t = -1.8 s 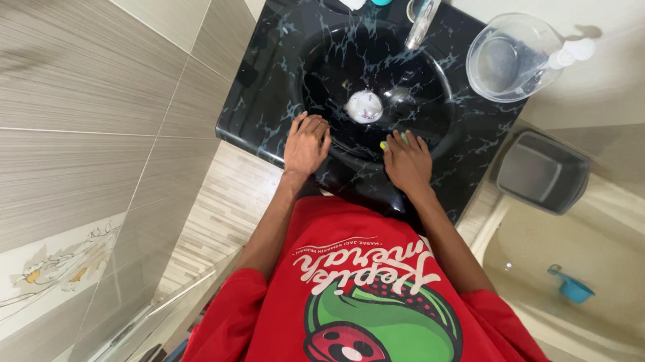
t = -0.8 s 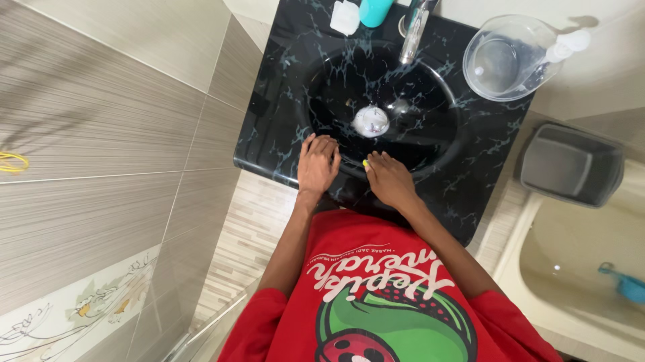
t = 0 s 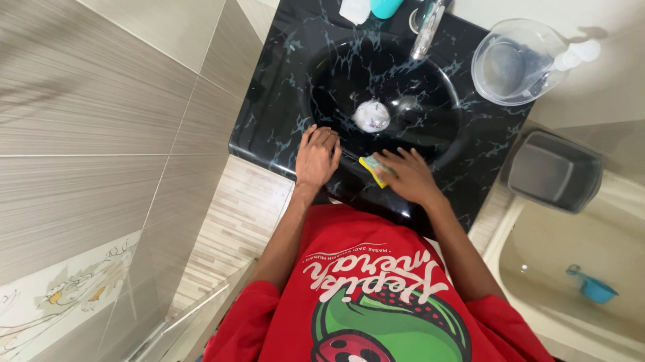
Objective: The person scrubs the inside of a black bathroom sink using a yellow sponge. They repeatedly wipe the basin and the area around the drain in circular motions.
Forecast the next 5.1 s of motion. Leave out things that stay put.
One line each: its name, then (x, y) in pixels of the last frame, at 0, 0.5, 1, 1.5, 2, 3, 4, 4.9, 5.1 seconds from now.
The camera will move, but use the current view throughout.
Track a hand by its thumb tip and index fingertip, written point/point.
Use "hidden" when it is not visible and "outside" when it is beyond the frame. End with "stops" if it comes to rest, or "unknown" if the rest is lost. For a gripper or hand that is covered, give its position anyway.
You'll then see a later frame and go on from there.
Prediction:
yellow and green sponge: (375, 169) (387, 151) (371, 161) (356, 153) (392, 166) (314, 92) (362, 175) (316, 96) (340, 143)
left hand: (338, 142)/(337, 138) (338, 142)/(337, 138) (338, 142)/(337, 137) (343, 142)/(341, 135) (400, 169)/(388, 157) (327, 110)/(325, 90) (362, 174)/(357, 174) (328, 116)/(330, 97) (349, 155)/(347, 147)
right hand: (376, 170)/(378, 154) (389, 155)/(389, 147) (370, 167)/(371, 150) (350, 159)/(357, 141) (412, 182)/(410, 158) (412, 173)/(417, 153) (411, 175)/(419, 158) stops

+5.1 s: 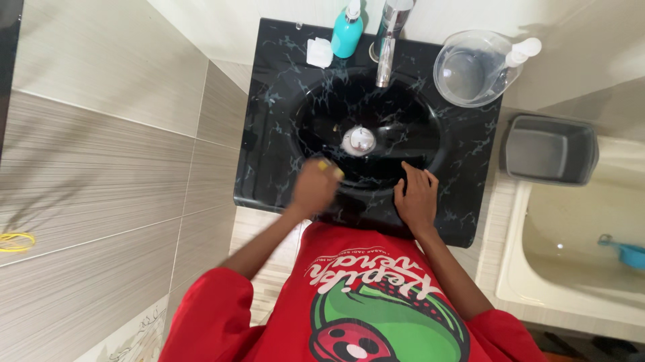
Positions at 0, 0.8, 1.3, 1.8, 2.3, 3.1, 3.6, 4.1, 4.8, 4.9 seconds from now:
yellow and green sponge: (328, 168) (355, 184) (319, 161) (343, 187) (397, 128) (403, 124) (347, 93) (365, 177) (368, 176) (384, 172)
left hand: (338, 177)/(335, 170) (369, 188)/(366, 182) (339, 163)/(328, 157) (354, 193)/(338, 172) (360, 187)/(352, 174) stops
right hand: (401, 180)/(404, 163) (400, 181)/(403, 164) (392, 181)/(392, 164) (350, 192)/(338, 178) (399, 142)/(399, 121) (407, 131)/(405, 125) (357, 99)/(356, 95) (363, 182)/(370, 179) (367, 180)/(374, 173) (383, 176)/(387, 167)

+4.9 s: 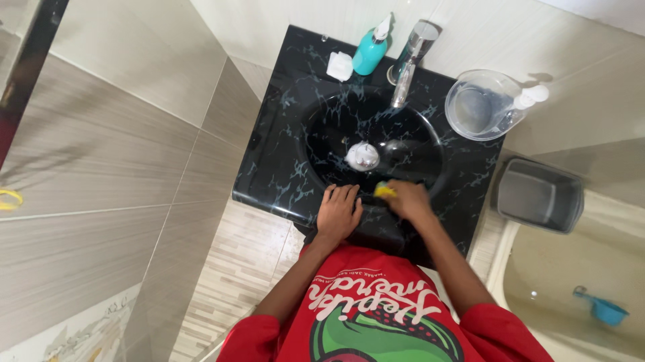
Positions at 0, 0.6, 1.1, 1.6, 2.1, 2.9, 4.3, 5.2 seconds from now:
yellow and green sponge: (385, 190) (378, 196) (363, 197) (355, 191) (353, 187) (386, 191) (395, 203) (352, 188)
left hand: (360, 201)/(357, 185) (358, 203)/(355, 195) (354, 201)/(351, 197) (351, 200)/(348, 195) (349, 202)/(346, 187) (366, 215)/(362, 197) (396, 208)/(390, 195) (348, 188)/(347, 183)
right hand: (384, 193)/(389, 185) (378, 203)/(384, 197) (367, 202)/(370, 195) (359, 198)/(362, 187) (358, 199)/(359, 193) (390, 199)/(393, 193) (405, 203)/(396, 200) (421, 200)/(419, 183)

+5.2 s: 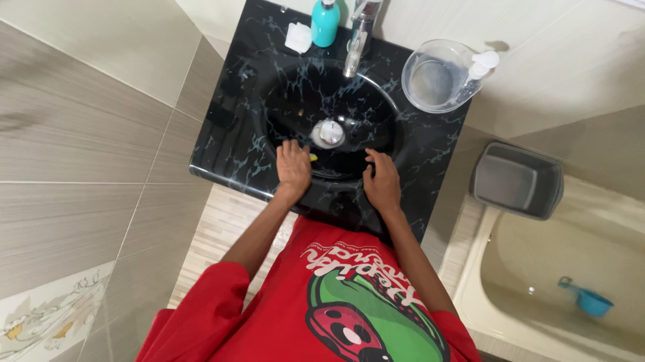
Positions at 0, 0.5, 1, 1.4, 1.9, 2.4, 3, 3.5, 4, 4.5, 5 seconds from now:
yellow and green sponge: (309, 157) (324, 167) (358, 175) (291, 149) (309, 168) (339, 182) (355, 177) (321, 170) (300, 156) (359, 169) (331, 172)
left hand: (304, 156)/(304, 151) (316, 166)/(317, 164) (351, 177)/(353, 172) (288, 149)/(290, 147) (305, 169)/(305, 164) (331, 185)/(333, 180) (351, 179)/(349, 174) (312, 168)/(313, 166) (293, 150)/(292, 153) (360, 171)/(357, 168) (297, 162)/(292, 163)
right hand: (369, 167)/(368, 150) (369, 172)/(368, 153) (366, 173)/(365, 154) (367, 171)/(366, 153) (366, 170)/(366, 152) (364, 169)/(363, 152) (366, 167)/(366, 151) (369, 166)/(369, 150) (369, 165)/(369, 148) (367, 160)/(366, 147) (336, 178)/(343, 173)

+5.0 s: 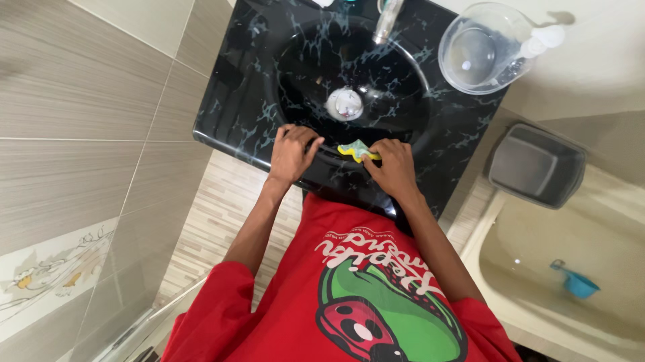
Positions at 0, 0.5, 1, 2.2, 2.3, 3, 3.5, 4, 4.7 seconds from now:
yellow and green sponge: (358, 151) (349, 148) (345, 142) (348, 136) (344, 149) (367, 148) (364, 64) (379, 140) (327, 127)
left hand: (323, 138)/(317, 139) (317, 133)/(316, 131) (314, 134)/(311, 130) (315, 135)/(313, 133) (315, 134)/(313, 133) (314, 132)/(312, 131) (320, 129)/(317, 127) (322, 129)/(319, 125) (318, 130)/(313, 121)
right hand: (363, 158)/(371, 153) (357, 155)/(350, 145) (351, 146)/(346, 142) (346, 143)/(351, 138) (346, 156)/(350, 151) (371, 152)/(373, 147) (366, 76)/(361, 67) (383, 147)/(382, 140) (335, 136)/(332, 125)

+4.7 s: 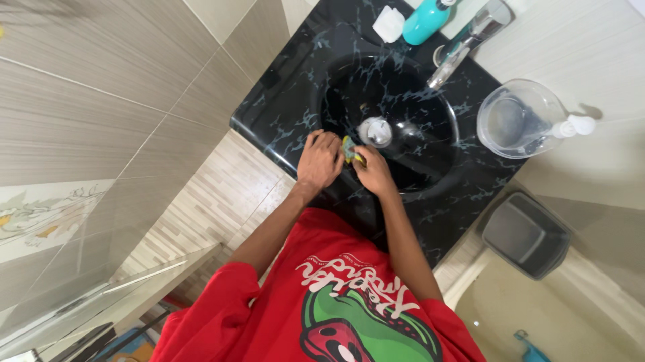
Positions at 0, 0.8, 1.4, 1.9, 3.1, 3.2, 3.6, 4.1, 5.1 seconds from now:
yellow and green sponge: (351, 151) (337, 135) (328, 130) (335, 169) (389, 187) (427, 169) (398, 116) (361, 178) (385, 185)
left hand: (343, 152)/(340, 143) (322, 143)/(324, 121) (309, 136)/(315, 115) (306, 132)/(311, 111) (312, 136)/(311, 113) (312, 135)/(312, 113) (313, 137)/(312, 114) (318, 140)/(316, 117) (339, 172)/(337, 158)
right hand: (356, 162)/(356, 151) (334, 147)/(338, 136) (323, 141)/(330, 134) (329, 177)/(335, 173) (386, 195)/(390, 191) (419, 176)/(425, 171) (394, 123)/(397, 120) (355, 181)/(363, 182) (381, 193)/(386, 187)

